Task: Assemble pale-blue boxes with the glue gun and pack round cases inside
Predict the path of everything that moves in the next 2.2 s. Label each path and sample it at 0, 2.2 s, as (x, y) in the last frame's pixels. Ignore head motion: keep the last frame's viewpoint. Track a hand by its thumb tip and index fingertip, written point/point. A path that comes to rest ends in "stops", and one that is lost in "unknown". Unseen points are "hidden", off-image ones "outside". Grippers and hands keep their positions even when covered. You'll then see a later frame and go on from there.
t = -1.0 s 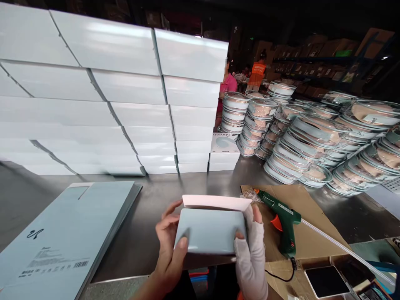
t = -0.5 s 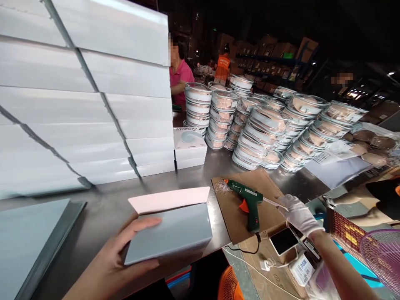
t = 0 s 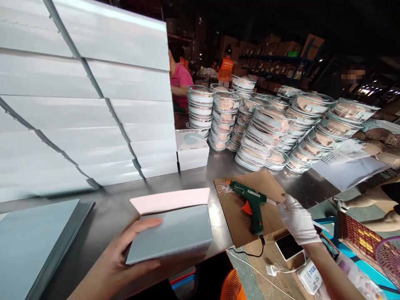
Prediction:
pale-blue cardboard box: (171, 232) (188, 217)
left hand: (158, 250)/(158, 224) (170, 242)/(175, 213)
right hand: (274, 203)/(274, 201) (255, 197)/(260, 202)

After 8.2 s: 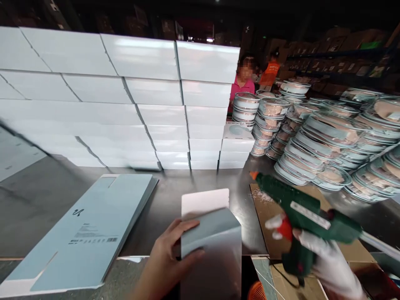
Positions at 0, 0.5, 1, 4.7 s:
green hot glue gun: (304, 217) (239, 252) hidden (295, 216)
pale-blue cardboard box: (211, 242) (214, 242) (210, 243) (217, 215)
left hand: (198, 247)/(197, 225) (206, 263)/(210, 234) (202, 257)/(199, 232) (200, 242)/(194, 198)
right hand: (288, 225)/(276, 219) (252, 241)/(246, 223) unknown

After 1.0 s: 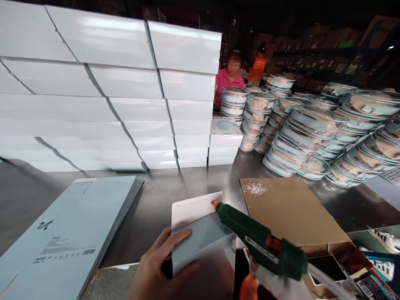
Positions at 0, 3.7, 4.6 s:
pale-blue cardboard box: (200, 242) (206, 213) (195, 216)
left hand: (191, 258)/(188, 232) (189, 242)/(182, 197) (188, 222)/(186, 205)

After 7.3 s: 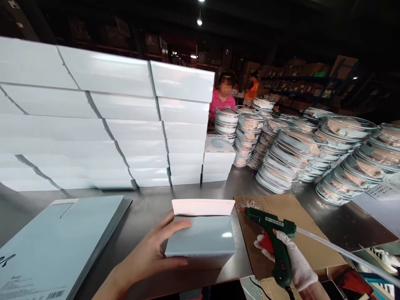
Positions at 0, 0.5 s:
right hand: (274, 227)/(268, 238) (229, 255)/(238, 201)

